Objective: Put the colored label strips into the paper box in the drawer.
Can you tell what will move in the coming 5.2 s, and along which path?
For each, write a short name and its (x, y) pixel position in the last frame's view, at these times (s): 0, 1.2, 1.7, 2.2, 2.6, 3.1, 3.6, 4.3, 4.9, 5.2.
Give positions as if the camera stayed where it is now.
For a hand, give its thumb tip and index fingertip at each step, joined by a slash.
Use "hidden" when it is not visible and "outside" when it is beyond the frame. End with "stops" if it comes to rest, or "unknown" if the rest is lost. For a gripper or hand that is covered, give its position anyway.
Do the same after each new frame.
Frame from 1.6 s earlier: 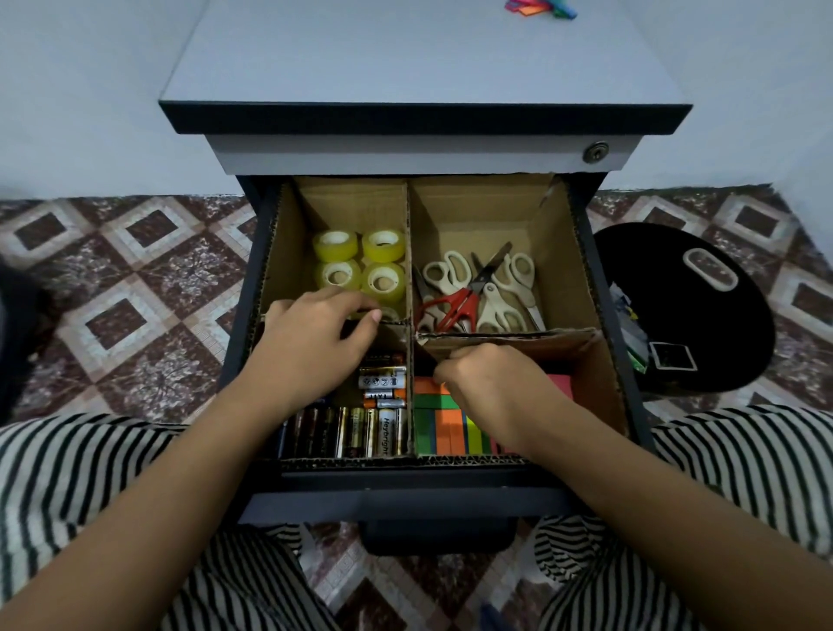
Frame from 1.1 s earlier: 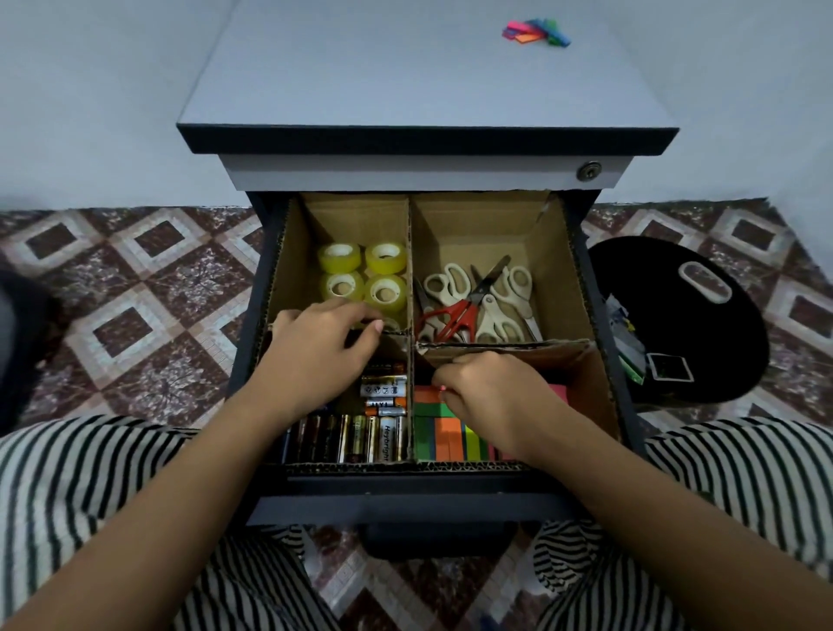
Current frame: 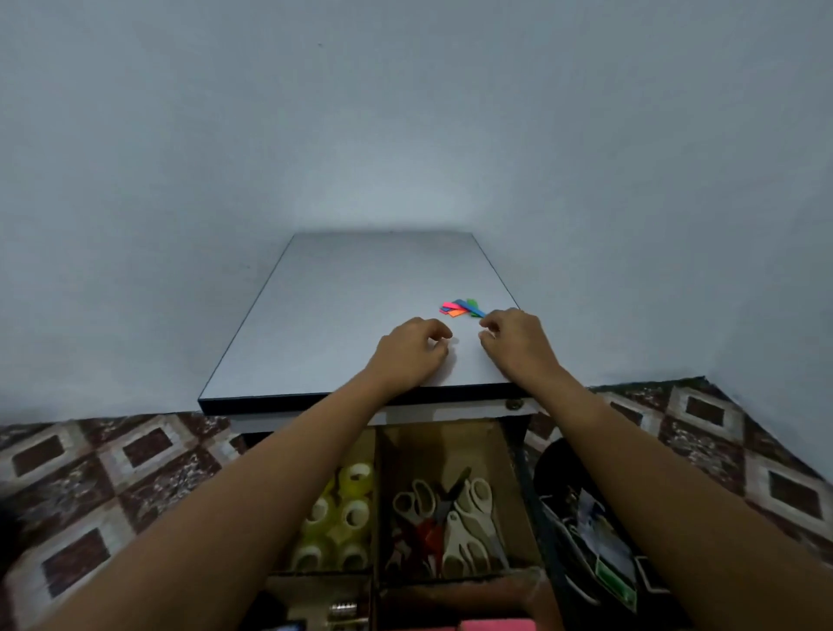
green label strip: (472, 306) (468, 327) (469, 345) (480, 354) (477, 374) (435, 418) (381, 535) (381, 518) (383, 526) (384, 527)
blue label strip: (471, 310) (464, 333) (478, 354) (502, 357) (503, 366) (477, 406) (418, 623) outside stops
left hand: (445, 339)/(450, 334) (453, 328)/(461, 317) (454, 348)/(454, 338) (470, 358)/(469, 343) (449, 398)/(452, 382) (415, 417)/(422, 404) (359, 535)/(369, 529) (361, 517)/(369, 516) (365, 524)/(373, 522) (365, 526)/(375, 522)
right hand: (482, 328)/(481, 317) (481, 334)/(466, 329) (486, 365)/(486, 356) (508, 377)/(512, 361) (525, 393)/(512, 372) (492, 405)/(485, 396) (435, 599)/(427, 612) (403, 626)/(394, 625) (421, 620)/(411, 627) (418, 620)/(404, 630)

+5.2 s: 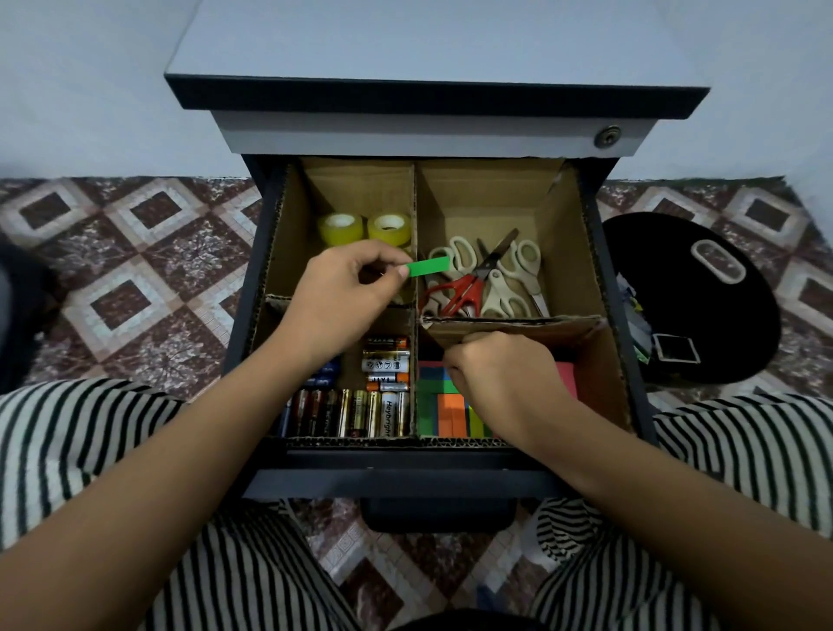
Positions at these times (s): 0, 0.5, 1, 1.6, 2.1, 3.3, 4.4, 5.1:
green label strip: (428, 267) (430, 268) (429, 268) (452, 291) (450, 367) hidden (438, 384) (438, 384)
left hand: (407, 263)/(419, 259) (407, 263)/(419, 260) (404, 263)/(416, 257) (433, 290)/(445, 279) (395, 273)/(401, 264) (402, 283)/(407, 275) (481, 81)/(491, 72) (542, 4)/(527, 2)
right hand: (458, 354)/(442, 363) (467, 366)/(459, 382) (442, 339)/(442, 355) (469, 287)/(461, 279) (453, 344)/(446, 343) (427, 388)/(433, 387) (553, 59)/(541, 65) (575, 8)/outside

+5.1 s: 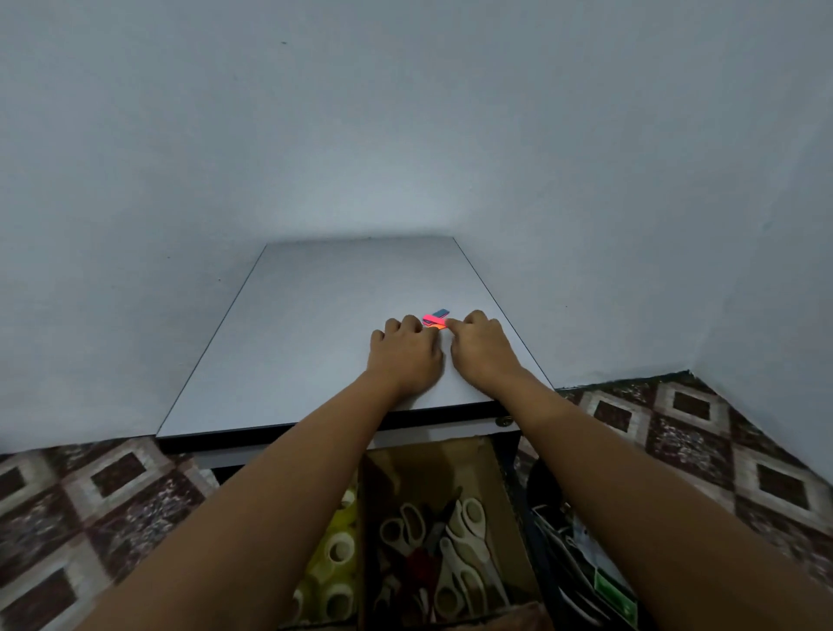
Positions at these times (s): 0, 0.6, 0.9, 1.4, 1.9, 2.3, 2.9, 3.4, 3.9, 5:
pink label strip: (435, 320) (440, 335) (444, 335) (449, 337) (452, 335) (442, 442) outside outside outside outside
orange label strip: (437, 327) (443, 340) (440, 344) (446, 344) (437, 352) (413, 466) (367, 608) (363, 599) (368, 612) (373, 624)
left hand: (436, 342)/(429, 334) (439, 342)/(431, 343) (441, 341)/(426, 341) (429, 339)/(420, 332) (420, 339)/(417, 340) (399, 455)/(403, 438) (355, 596)/(365, 594) (351, 583)/(361, 580) (358, 595)/(370, 590) (363, 608)/(375, 603)
right hand: (460, 337)/(447, 318) (459, 333)/(460, 336) (459, 337)/(456, 327) (458, 334)/(458, 332) (465, 338)/(462, 335) (449, 445)/(454, 454) outside outside outside (404, 630)/(408, 630)

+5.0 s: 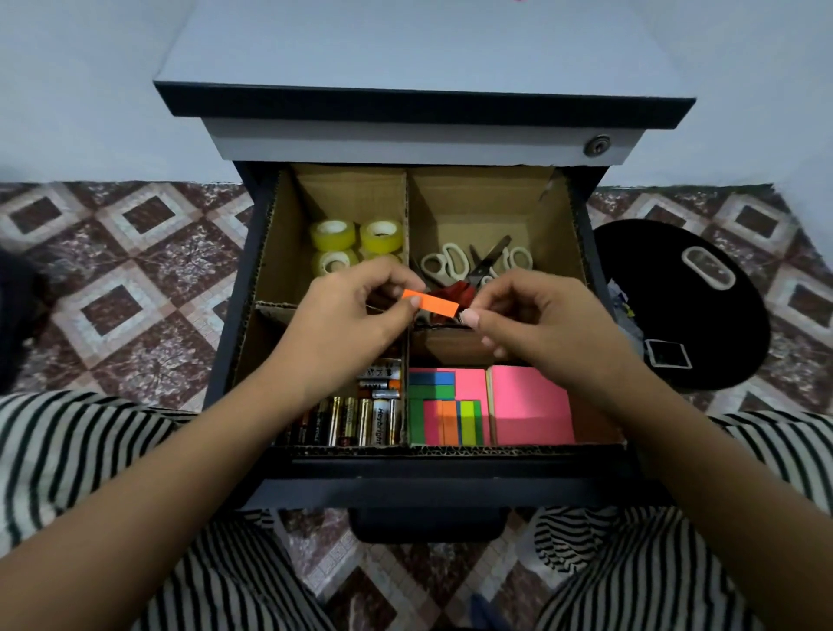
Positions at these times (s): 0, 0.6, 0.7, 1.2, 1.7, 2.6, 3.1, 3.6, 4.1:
orange label strip: (432, 303) (446, 312) (451, 339) (450, 415) stops
left hand: (418, 297)/(433, 291) (416, 286)/(421, 281) (410, 296)/(404, 271) (416, 309)/(406, 267) (414, 307)/(407, 262) (412, 312)/(410, 263) (460, 146)/(459, 130) (522, 23)/(514, 24) (529, 4)/(510, 10)
right hand: (461, 317)/(467, 315) (468, 301)/(458, 293) (466, 319)/(450, 316) (448, 396)/(432, 399) (438, 398)/(432, 402) (429, 349)/(431, 364) (524, 79)/(513, 75) (553, 15)/(540, 9) outside

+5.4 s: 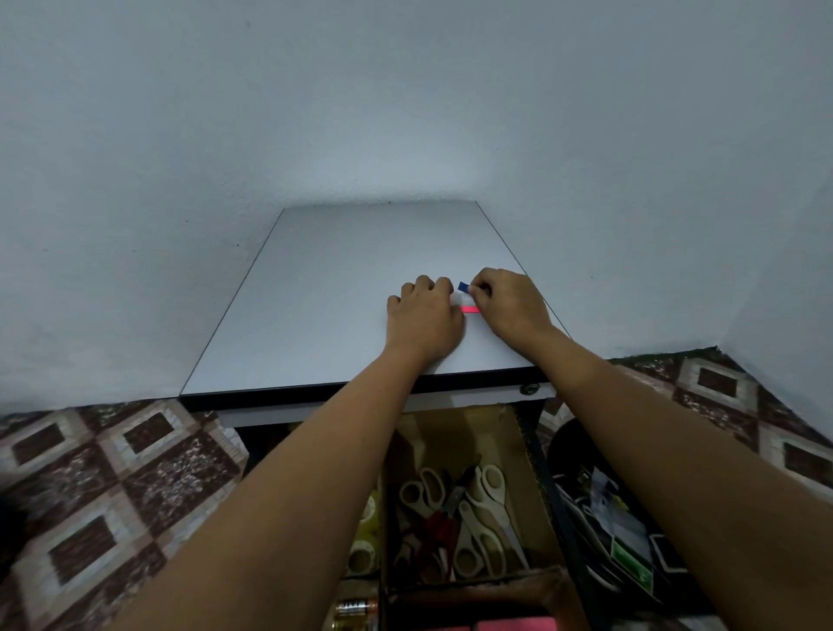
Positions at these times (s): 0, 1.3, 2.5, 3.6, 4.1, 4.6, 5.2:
blue label strip: (465, 288) (460, 549) outside outside outside hidden hidden
pink label strip: (469, 310) (421, 574) outside (434, 615) outside outside outside
left hand: (454, 297)/(444, 288) (415, 555)/(429, 555) (417, 621)/(423, 619) (422, 599)/(420, 599) (401, 575)/(406, 572) (401, 574)/(406, 573) (397, 569)/(404, 568)
right hand: (477, 282)/(473, 289) (458, 528)/(454, 524) outside (452, 589)/(442, 595) outside outside outside

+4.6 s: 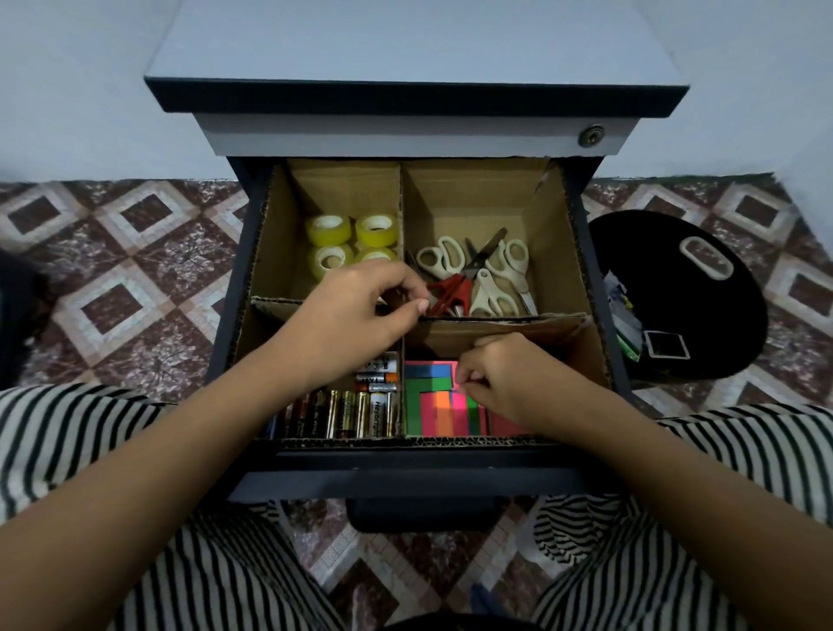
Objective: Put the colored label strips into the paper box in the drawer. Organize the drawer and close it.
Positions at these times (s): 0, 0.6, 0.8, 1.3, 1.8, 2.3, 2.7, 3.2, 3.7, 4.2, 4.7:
left hand: (425, 301)/(431, 300) (421, 296)/(428, 297) (409, 312)/(414, 309) (438, 468)/(430, 429) (441, 518)/(423, 463) (442, 517)/(424, 463) (447, 376)/(430, 366) (466, 285)/(461, 271) (468, 284)/(461, 281) (399, 193)/(405, 185) (332, 272)/(335, 268)
right hand: (457, 378)/(459, 384) (454, 381)/(462, 389) (450, 375)/(447, 373) (456, 446)/(451, 422) (462, 483)/(454, 406) (495, 520)/(452, 410) (492, 345)/(477, 329) (510, 270)/(508, 278) (506, 275)/(507, 266) (442, 195)/(442, 198) (377, 263)/(380, 271)

